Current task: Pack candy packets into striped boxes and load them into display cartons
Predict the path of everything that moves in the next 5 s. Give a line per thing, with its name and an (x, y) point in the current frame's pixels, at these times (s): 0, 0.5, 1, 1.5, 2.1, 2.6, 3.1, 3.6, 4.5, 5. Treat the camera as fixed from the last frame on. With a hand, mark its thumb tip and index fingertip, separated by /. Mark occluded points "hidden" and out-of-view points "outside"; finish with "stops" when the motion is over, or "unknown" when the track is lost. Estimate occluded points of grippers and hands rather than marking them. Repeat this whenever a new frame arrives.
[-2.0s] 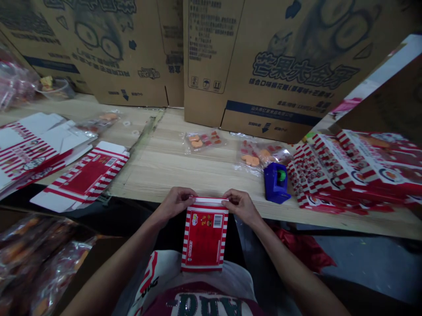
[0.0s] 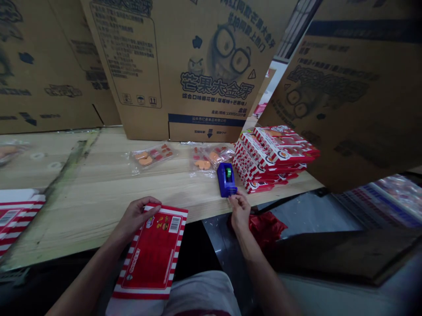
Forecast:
red and white striped box: (152, 252) (145, 258) (125, 255) (123, 223) (114, 213) (126, 214) (130, 218) (150, 225) (160, 273) (157, 275)
clear candy packet: (151, 156) (151, 156) (151, 156) (147, 158) (180, 183) (182, 195) (188, 197) hidden hidden hidden
left hand: (161, 208)/(159, 207) (169, 213)/(166, 213) (141, 213)/(142, 215) (99, 228)/(84, 210) (123, 229)/(123, 191) (139, 227)/(136, 190) (144, 239)/(143, 198) (161, 223)/(135, 199) (146, 237)/(145, 229) (141, 234)/(143, 235)
right hand: (232, 194)/(232, 196) (200, 210)/(203, 214) (148, 223)/(149, 218) (129, 142)/(132, 141) (169, 160)/(164, 157) (164, 191)/(158, 194) (195, 185)/(198, 178) (170, 211)/(184, 205) (172, 228)/(173, 226) (168, 224)/(171, 223)

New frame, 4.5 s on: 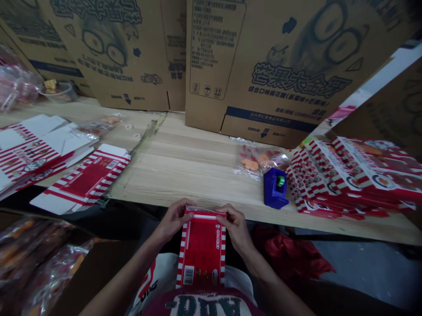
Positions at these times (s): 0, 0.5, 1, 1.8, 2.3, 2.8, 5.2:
red and white striped box: (202, 249) (201, 250) (203, 250) (207, 248) (217, 242) (221, 249) hidden
red and white striped box: (86, 179) (86, 179) (86, 179) (86, 179) (86, 179) (86, 179) (103, 155)
left hand: (195, 214)/(194, 207) (194, 210)/(194, 211) (199, 214)/(199, 216) (201, 214)/(199, 214) (205, 212)/(200, 207) (208, 215)/(203, 207) (116, 176)/(90, 145)
right hand: (217, 216)/(218, 214) (216, 211)/(217, 211) (219, 214)/(220, 217) (222, 220)/(221, 215) (283, 192)/(282, 195) (281, 209)/(278, 211) unknown

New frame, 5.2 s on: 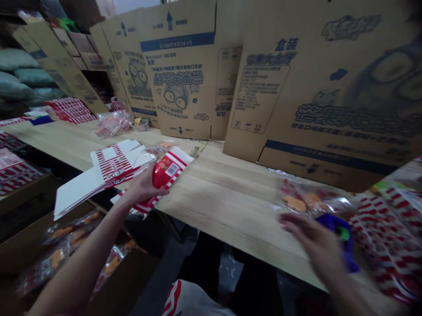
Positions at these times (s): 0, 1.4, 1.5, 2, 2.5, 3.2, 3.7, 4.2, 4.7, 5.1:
red and white striped box: (165, 173) (245, 273) (245, 272) (241, 275) (243, 278) (245, 281) (250, 268) (236, 256) (235, 266) (232, 255)
left hand: (169, 191)/(157, 164) (232, 232)/(231, 213) (232, 235)/(231, 218) (231, 231)/(231, 225) (233, 238)/(232, 235) (233, 242)/(231, 242) (240, 228)/(238, 221) (246, 224)/(242, 222) (257, 239)/(256, 238) (247, 228)/(245, 226)

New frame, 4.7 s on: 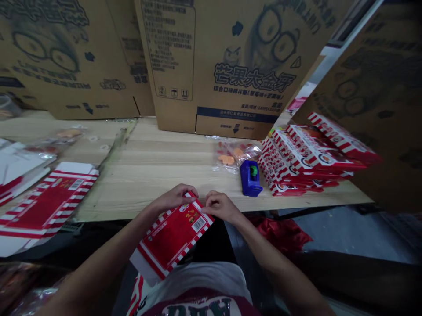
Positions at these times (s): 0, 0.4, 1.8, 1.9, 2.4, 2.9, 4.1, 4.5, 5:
red and white striped box: (173, 237) (169, 232) (155, 201) (146, 200) (155, 201) (159, 204) (185, 221) (193, 244) (190, 249)
clear candy packet: (233, 155) (233, 155) (202, 160) (209, 170) (210, 191) (207, 195) hidden hidden hidden
left hand: (197, 202)/(197, 201) (185, 197)/(184, 196) (155, 221)/(156, 185) (151, 218)/(149, 183) (167, 216)/(164, 181) (171, 220)/(166, 186) (182, 213)/(166, 191) (185, 228)/(181, 206) (178, 216)/(176, 206)
right hand: (203, 209)/(209, 211) (192, 202)/(193, 199) (184, 140)/(185, 134) (189, 149)/(191, 146) (188, 177)/(181, 177) (191, 181)/(186, 181) (205, 204)/(214, 199) (208, 217)/(208, 207) (202, 213)/(202, 212)

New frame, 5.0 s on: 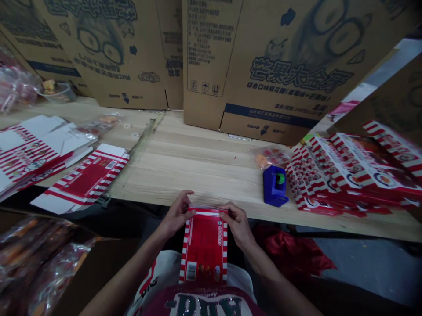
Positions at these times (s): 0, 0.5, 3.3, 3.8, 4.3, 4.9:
red and white striped box: (205, 245) (201, 244) (242, 254) (236, 159) (222, 153) (224, 153)
red and white striped box: (86, 179) (86, 179) (86, 179) (87, 178) (117, 181) (173, 186)
left hand: (196, 210)/(194, 200) (194, 208)/(194, 209) (230, 232)/(231, 213) (115, 175)/(95, 159) unknown
right hand: (220, 212)/(219, 211) (216, 207)/(216, 207) (251, 242)/(258, 245) (255, 176)/(256, 170) (225, 174)/(223, 167) (181, 188)/(181, 178)

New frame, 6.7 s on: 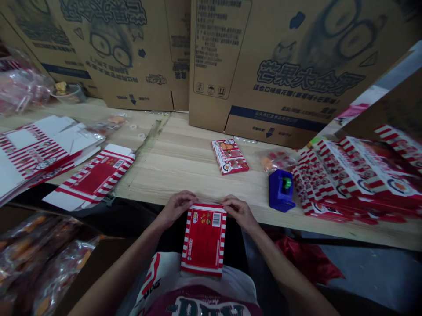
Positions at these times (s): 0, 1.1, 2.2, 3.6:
red and white striped box: (204, 239) (208, 242) (217, 231) (186, 169)
clear candy packet: (278, 162) (278, 162) (278, 162) (268, 151)
left hand: (195, 205)/(196, 202) (195, 211)/(194, 214) (221, 191)/(217, 192) (188, 185)/(177, 159)
right hand: (224, 208)/(222, 207) (242, 214)/(242, 204) unknown

